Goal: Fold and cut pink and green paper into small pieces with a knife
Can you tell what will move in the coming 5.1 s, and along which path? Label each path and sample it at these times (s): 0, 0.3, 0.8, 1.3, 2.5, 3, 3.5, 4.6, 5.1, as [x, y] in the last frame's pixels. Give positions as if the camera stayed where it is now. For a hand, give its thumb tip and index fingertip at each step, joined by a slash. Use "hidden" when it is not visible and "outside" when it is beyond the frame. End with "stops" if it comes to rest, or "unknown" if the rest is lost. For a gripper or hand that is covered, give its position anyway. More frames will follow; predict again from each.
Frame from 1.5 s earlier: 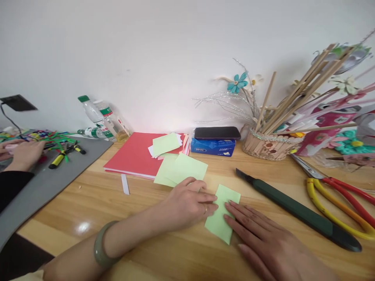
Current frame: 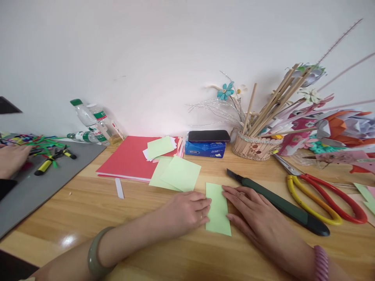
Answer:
folded green paper: [217, 208] [217, 208] [215, 207] [214, 208] [216, 209] [215, 210] [215, 208] [221, 183] [231, 186]
left hand: [210, 219]/[209, 209] [213, 216]/[209, 204] [214, 223]/[206, 195] [212, 226]/[205, 195] [213, 226]/[216, 203] [218, 211]/[218, 193] [213, 209]/[208, 187] [221, 194]/[213, 189] [227, 192]/[217, 191]
right hand: [228, 216]/[222, 194] [227, 213]/[220, 195] [221, 223]/[214, 199] [221, 224]/[213, 199] [221, 231]/[218, 193] [221, 235]/[216, 194] [222, 235]/[217, 198] [245, 190]/[241, 189] [249, 189]/[245, 197]

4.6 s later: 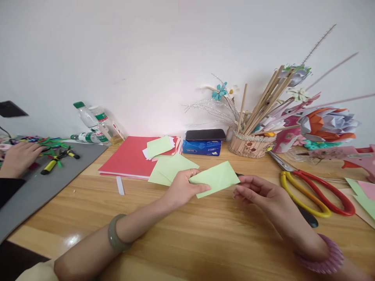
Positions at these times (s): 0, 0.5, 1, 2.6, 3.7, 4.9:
folded green paper: [215, 179] [224, 181] [223, 187] [209, 210] [212, 208] [212, 208]
maroon thread spool: hidden hidden hidden [271, 187] hidden [228, 140]
left hand: [215, 189]/[208, 184] [219, 186]/[212, 187] [217, 193]/[208, 194] [212, 199]/[209, 200] [213, 199]/[214, 199] [212, 199]/[214, 198]
right hand: [236, 184]/[235, 184] [240, 183]/[238, 191] [239, 183]/[239, 193] [256, 188]/[264, 162] unknown

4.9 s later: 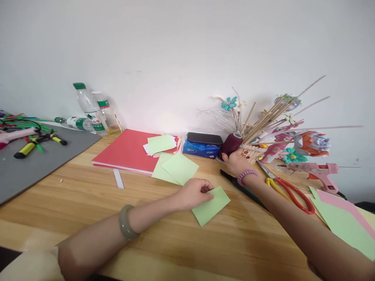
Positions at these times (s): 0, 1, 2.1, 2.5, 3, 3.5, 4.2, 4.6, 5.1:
folded green paper: [211, 205] [210, 206] [210, 206] [212, 206] [210, 210] [216, 199] [214, 221] stops
left hand: [213, 197]/[214, 197] [215, 157]/[224, 148] [218, 150]/[220, 142] [213, 212]/[215, 199] [208, 221]/[207, 198] [221, 205]/[212, 196] [222, 195]/[212, 199] [219, 192]/[209, 195] [219, 194]/[211, 197]
right hand: [223, 158]/[228, 154] [227, 159]/[231, 155] [224, 154]/[227, 149] [247, 176]/[243, 180] [226, 211]/[224, 203] [228, 186]/[227, 195] [222, 197]/[222, 207] [224, 198]/[225, 206] [224, 201]/[226, 208]

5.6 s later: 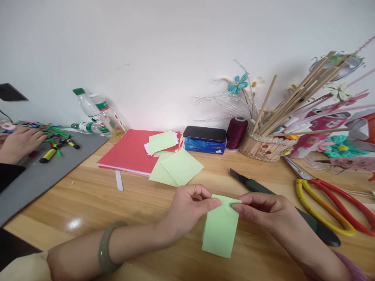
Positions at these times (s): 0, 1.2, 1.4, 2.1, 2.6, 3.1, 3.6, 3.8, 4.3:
folded green paper: [221, 225] [232, 234] [233, 235] [227, 239] [212, 218] [198, 203] [204, 252] [207, 249] [208, 247]
dark green utility knife: [284, 206] [284, 206] [284, 206] [284, 206] [284, 206] [284, 206] [284, 206] [285, 216] [281, 210]
left hand: [221, 201]/[209, 204] [222, 204]/[215, 206] [222, 205]/[215, 206] [221, 204]/[216, 204] [211, 185]/[204, 189] [201, 175]/[197, 178] [219, 236]/[222, 236] [221, 261]/[221, 245] outside/[225, 228]
right hand: [231, 206]/[231, 211] [235, 205]/[234, 210] [235, 205]/[235, 211] [223, 211]/[219, 217] [219, 216]/[220, 226] [230, 214]/[236, 225] [268, 200]/[264, 196] [274, 216]/[267, 202] [266, 212]/[266, 189]

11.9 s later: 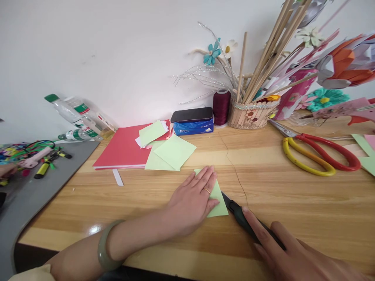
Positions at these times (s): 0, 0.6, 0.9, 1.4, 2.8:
folded green paper: [212, 194] [212, 194] [212, 193] [212, 193] [218, 185]
dark green utility knife: hidden [247, 218] [242, 209] [241, 207] [254, 151]
left hand: [219, 199]/[216, 174] [219, 200]/[215, 174] [219, 200]/[216, 174] [219, 200]/[211, 171] [227, 183]/[219, 159]

